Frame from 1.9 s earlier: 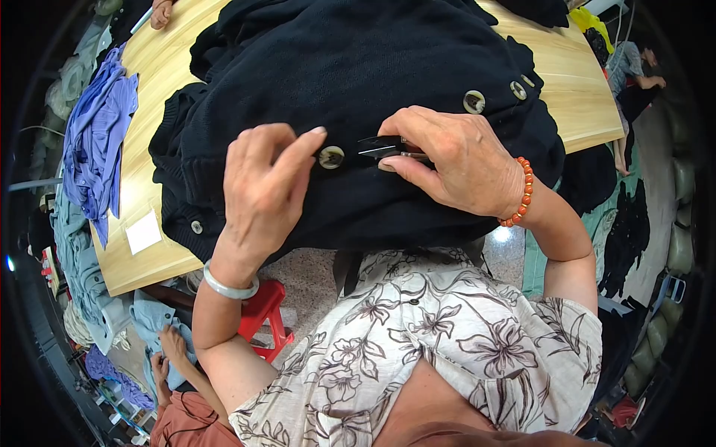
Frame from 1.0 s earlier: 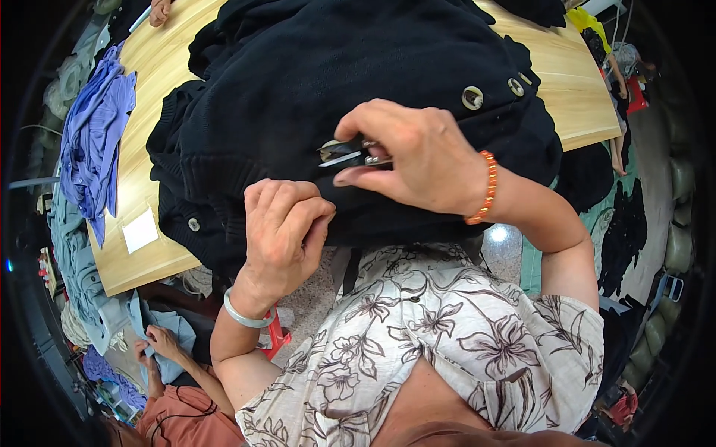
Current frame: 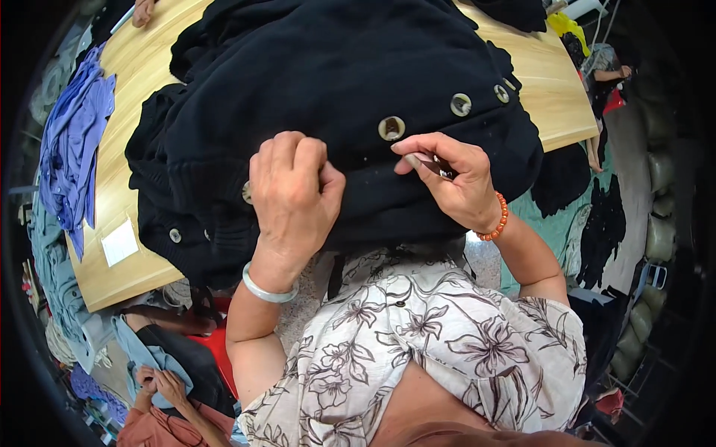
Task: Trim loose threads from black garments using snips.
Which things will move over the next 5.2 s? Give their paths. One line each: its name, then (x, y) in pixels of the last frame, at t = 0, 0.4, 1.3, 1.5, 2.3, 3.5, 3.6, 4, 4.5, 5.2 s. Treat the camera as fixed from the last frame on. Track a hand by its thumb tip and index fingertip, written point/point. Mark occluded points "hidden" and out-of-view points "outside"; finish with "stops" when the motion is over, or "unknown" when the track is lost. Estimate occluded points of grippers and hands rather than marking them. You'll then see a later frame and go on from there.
black thread snips: (434, 165) (433, 172) (406, 178) (364, 172) (329, 177) (309, 171) (308, 171) (315, 173) (327, 171) (403, 136)
black buttoned cardigan: (333, 125) (356, 120) (361, 125) (360, 127) (365, 127) (374, 129) (373, 129) (370, 127) (381, 123) (363, 126)
left hand: (319, 163)/(322, 153) (299, 165)/(302, 142) (286, 171)/(284, 167) (287, 170)/(283, 167) (293, 171)/(288, 170) (293, 166)/(287, 164) (294, 167)/(287, 164) (292, 168)/(287, 164) (303, 181)/(296, 179) (375, 183)/(365, 145)
right hand: (415, 166)/(398, 146) (419, 171)/(405, 152) (396, 185)/(390, 162) (362, 191)/(366, 166) (335, 195)/(350, 176) (318, 185)/(336, 173) (318, 184)/(336, 173) (321, 188)/(340, 175) (331, 185)/(348, 169) (390, 145)/(402, 131)

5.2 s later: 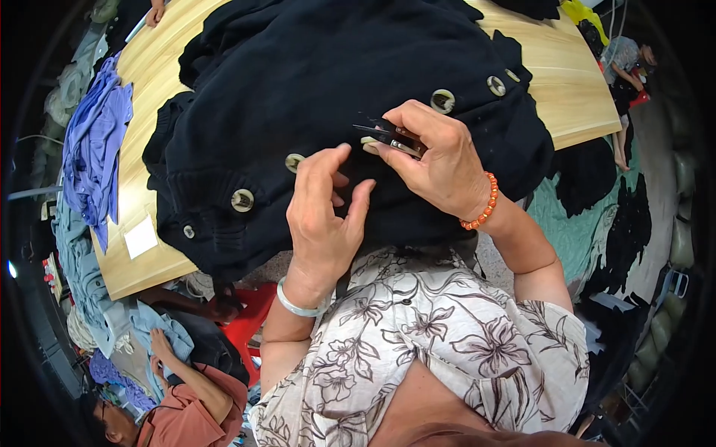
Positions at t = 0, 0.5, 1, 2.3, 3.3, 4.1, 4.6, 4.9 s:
black thread snips: (390, 136) (408, 131) (383, 149) (498, 160) (480, 156) (469, 153) (432, 137) (427, 132)
black buttoned cardigan: (347, 129) (364, 122) (393, 118) (400, 120) (416, 115) stops
left hand: (366, 184)/(349, 148) (372, 158)/(367, 140) (347, 157)/(349, 144) (418, 154)/(420, 122) (407, 120)/(412, 110) (399, 123)/(404, 119) (400, 123)/(401, 118) (405, 121)/(405, 116)
right hand: (378, 146)/(389, 131) (393, 144)/(380, 129) (377, 151)/(372, 131) (479, 146)/(475, 162) (467, 160)/(474, 160) (459, 161)/(468, 152) (427, 151)/(448, 143) (421, 149)/(444, 145)

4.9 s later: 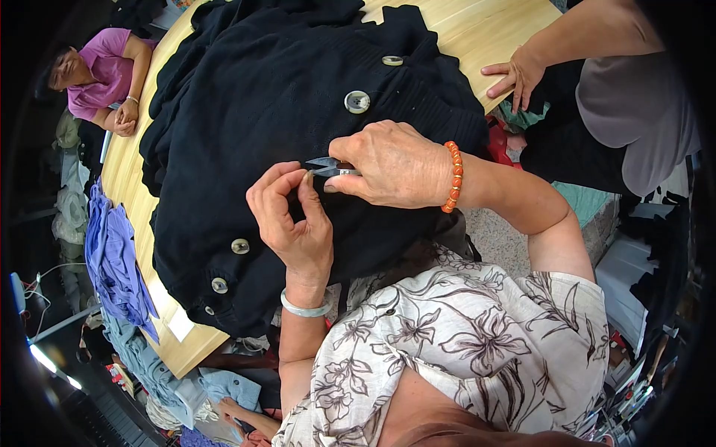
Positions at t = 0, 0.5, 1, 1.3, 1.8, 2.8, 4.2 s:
black thread snips: (335, 168) (322, 171) (325, 170) (336, 167) (329, 174) (393, 158) (389, 103)
black buttoned cardigan: (310, 163) (311, 152) (311, 164) (308, 165) (311, 163) (311, 164) (326, 145)
left hand: (303, 174)/(299, 171) (299, 172)/(296, 176) (300, 169)/(300, 172) (301, 172)/(298, 178) (298, 174)/(296, 177) (393, 262)/(369, 264) (333, 132)/(333, 128)
right hand: (334, 188)/(360, 168) (320, 191)/(350, 166) (323, 181)/(347, 172) (337, 181)/(360, 165) (327, 188)/(353, 177) (375, 181)/(397, 159) (376, 120)/(379, 105)

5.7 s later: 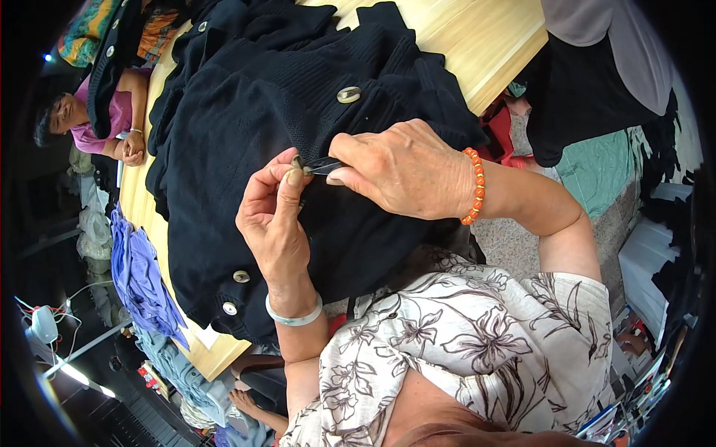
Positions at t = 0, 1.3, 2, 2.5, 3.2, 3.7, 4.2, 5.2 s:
black thread snips: (331, 167) (385, 113) (346, 94) (403, 54) (373, 30) (372, 36) (391, 29) (404, 30)
black buttoned cardigan: (302, 179) (264, 191) (289, 184) (300, 165) (298, 149) (287, 156) (284, 164) (287, 188)
left hand: (292, 172)/(293, 163) (246, 234)/(246, 235) (333, 155)/(319, 143) (342, 198)/(338, 198) (366, 112)/(338, 87) (366, 114)/(344, 95) (412, 223)/(411, 218) (374, 204)/(329, 195)
right hand: (340, 176)/(354, 157) (358, 142)/(363, 103) (328, 113)/(333, 124) (381, 58)/(386, 66) (343, 44)/(362, 65) (345, 50)/(350, 69) (370, 35)/(381, 51) (387, 39)/(389, 47)

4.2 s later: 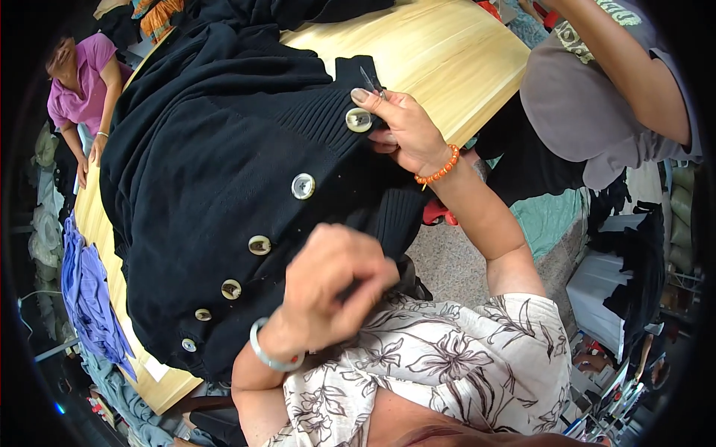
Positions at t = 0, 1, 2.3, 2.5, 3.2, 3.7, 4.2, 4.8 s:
black thread snips: (375, 88) (384, 90) (322, 197) (331, 175) (331, 189) (300, 216) (305, 197) (297, 221)
black buttoned cardigan: (257, 207) (253, 230) (262, 225) (266, 226) (217, 262) (219, 261) (231, 256) (233, 251)
left hand: (379, 272)/(380, 269) (344, 254)/(305, 244) (307, 220)/(304, 218) (341, 251)/(343, 248) (228, 319)/(211, 313) (235, 309)/(221, 308) (232, 321)/(220, 317) (278, 244)/(267, 233)
right hand: (354, 91)/(361, 109) (367, 96)/(366, 104) (335, 205)/(332, 184) (336, 185)/(342, 166) (317, 197)/(302, 178) (303, 215)/(299, 209) (286, 211)/(299, 207) (291, 232)/(291, 223)

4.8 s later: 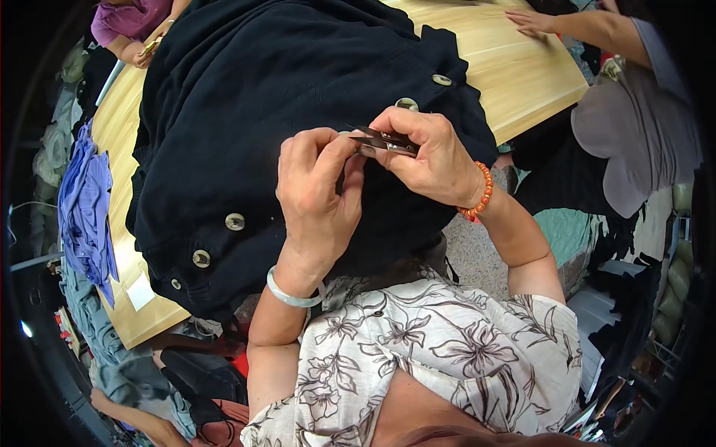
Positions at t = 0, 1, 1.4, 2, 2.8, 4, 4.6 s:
black thread snips: (384, 141) (428, 142) (387, 155) (406, 140) (369, 150) (380, 133) (393, 149)
black buttoned cardigan: (308, 151) (327, 148) stops
left hand: (352, 161)/(355, 140) (334, 162)/(343, 142) (312, 160)/(314, 154) (334, 158)/(344, 128) (316, 161)/(317, 152) (316, 162)/(312, 154) (321, 157)/(323, 150)
right hand: (375, 150)/(376, 141) (412, 151)/(416, 143) (382, 173)/(389, 146) (400, 151)/(413, 129) (370, 163)/(379, 140) (367, 149)/(382, 125) (383, 156)/(391, 136)

